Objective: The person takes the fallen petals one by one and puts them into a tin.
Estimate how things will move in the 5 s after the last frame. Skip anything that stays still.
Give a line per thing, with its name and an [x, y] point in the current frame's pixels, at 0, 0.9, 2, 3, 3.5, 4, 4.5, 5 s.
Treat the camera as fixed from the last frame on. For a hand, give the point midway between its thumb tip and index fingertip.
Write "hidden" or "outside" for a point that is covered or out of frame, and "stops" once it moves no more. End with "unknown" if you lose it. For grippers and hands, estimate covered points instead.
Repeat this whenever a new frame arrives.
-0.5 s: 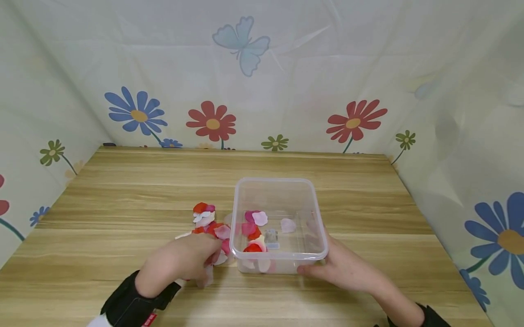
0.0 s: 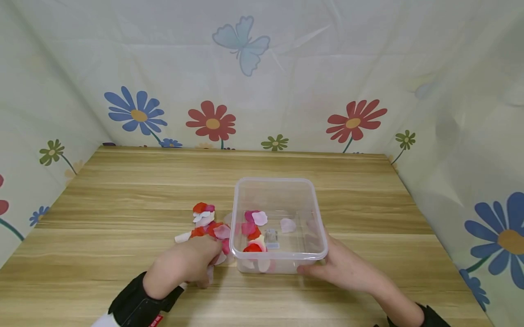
translucent pale pink petal: [209, 275] hidden hidden [250, 221] [258, 214] [265, 208] stops
left hand: [215, 271] [219, 262] [225, 212] [255, 223] [259, 229] [248, 220] [227, 206] [204, 239]

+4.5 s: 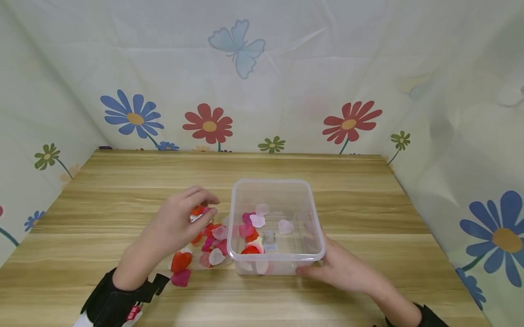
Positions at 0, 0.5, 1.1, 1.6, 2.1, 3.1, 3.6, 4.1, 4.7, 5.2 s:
red petal: hidden hidden hidden hidden hidden [207, 207] [224, 211] [242, 223] [244, 230] [245, 239]
left hand: [224, 208] [201, 242] [191, 255] [192, 252] [195, 244] [216, 208] [232, 212] [249, 223] [252, 227] [248, 229]

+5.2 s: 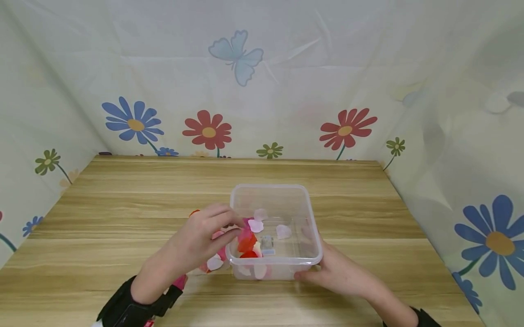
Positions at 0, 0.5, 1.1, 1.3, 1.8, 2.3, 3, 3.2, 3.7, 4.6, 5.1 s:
white petal: [215, 263] [215, 263] [215, 263] [215, 263] [215, 263] [215, 263] [217, 261] [216, 257] [214, 248] [224, 217] [240, 226]
left hand: [247, 232] [242, 226] [227, 221] [225, 223] [223, 241] [227, 255] [226, 258] [225, 257] [224, 245] [227, 222] [244, 230]

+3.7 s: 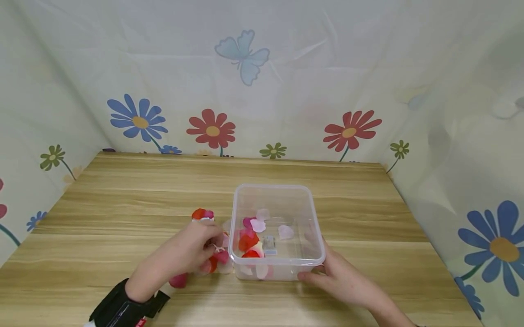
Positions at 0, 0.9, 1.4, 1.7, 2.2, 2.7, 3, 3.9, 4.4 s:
white petal: [218, 247] [229, 217] [246, 226] [246, 262] stops
left hand: [227, 245] [231, 221] [248, 230] [253, 232] [237, 222] [230, 230] [231, 235] [232, 243] [229, 239]

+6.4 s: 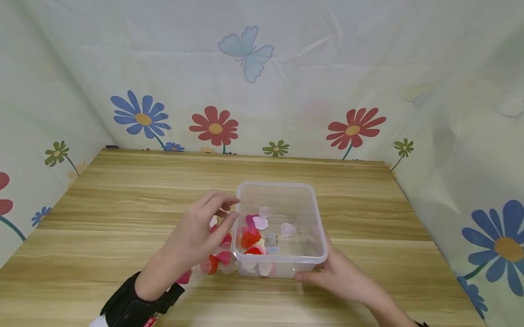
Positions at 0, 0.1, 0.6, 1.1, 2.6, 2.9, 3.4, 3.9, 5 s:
thin white petal: hidden hidden hidden hidden [224, 221] [229, 213] [252, 219] [249, 248] [249, 248]
left hand: [244, 211] [236, 207] [233, 223] [240, 245] [227, 217] [231, 210] [255, 220] [250, 215] [218, 241]

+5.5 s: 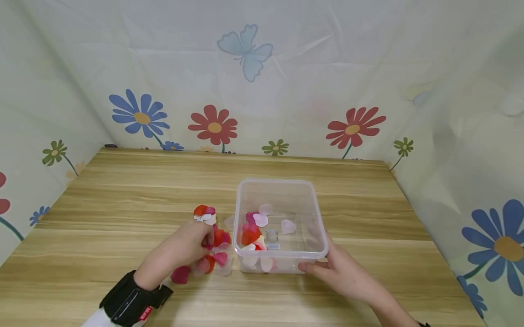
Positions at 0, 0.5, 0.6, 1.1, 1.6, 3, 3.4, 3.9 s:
bright pink petal: [210, 240] [208, 236] [207, 235] [210, 238] [208, 236] [224, 212] [248, 215] [259, 243]
left hand: [217, 246] [213, 239] [214, 238] [216, 237] [211, 235] [235, 215] [253, 218] [258, 219]

